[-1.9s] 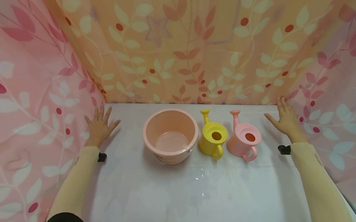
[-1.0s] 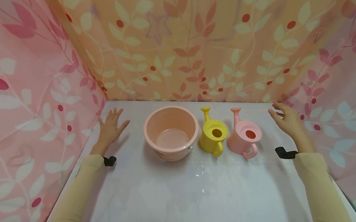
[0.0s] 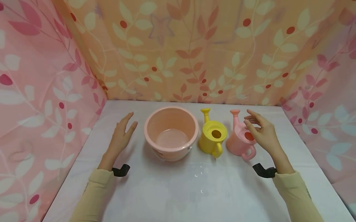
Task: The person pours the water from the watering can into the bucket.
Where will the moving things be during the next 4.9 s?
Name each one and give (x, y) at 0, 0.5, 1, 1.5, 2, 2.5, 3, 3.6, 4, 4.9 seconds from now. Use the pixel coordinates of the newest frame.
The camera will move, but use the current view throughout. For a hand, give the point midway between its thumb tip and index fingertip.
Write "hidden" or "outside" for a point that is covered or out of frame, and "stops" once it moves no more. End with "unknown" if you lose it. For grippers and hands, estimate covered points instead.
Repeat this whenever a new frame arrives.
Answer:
yellow watering can: (213, 137) (213, 137) (213, 137) (213, 137) (213, 136) (213, 137) (214, 136) (216, 135) (217, 133) (222, 130)
left hand: (133, 118) (140, 120) (145, 123) (148, 125) (148, 127) unknown
right hand: (246, 117) (232, 132) (227, 139) (219, 148) (217, 148) (216, 148) (221, 147) (225, 146) (230, 143) (239, 137)

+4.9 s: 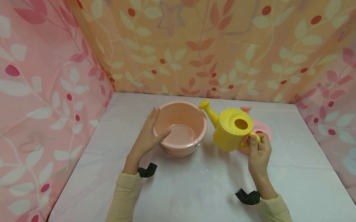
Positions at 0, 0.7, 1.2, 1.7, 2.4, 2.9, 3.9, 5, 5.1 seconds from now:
right hand: (251, 137) (252, 140) (254, 137) (253, 132) (253, 129) stops

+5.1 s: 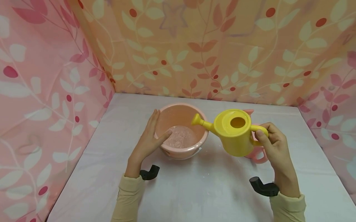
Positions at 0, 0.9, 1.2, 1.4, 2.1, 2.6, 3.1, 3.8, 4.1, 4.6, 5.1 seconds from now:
right hand: (256, 132) (257, 132) (257, 132) (258, 132) (259, 132) (259, 130) (258, 127) (253, 124) (253, 123) (254, 122) (251, 124)

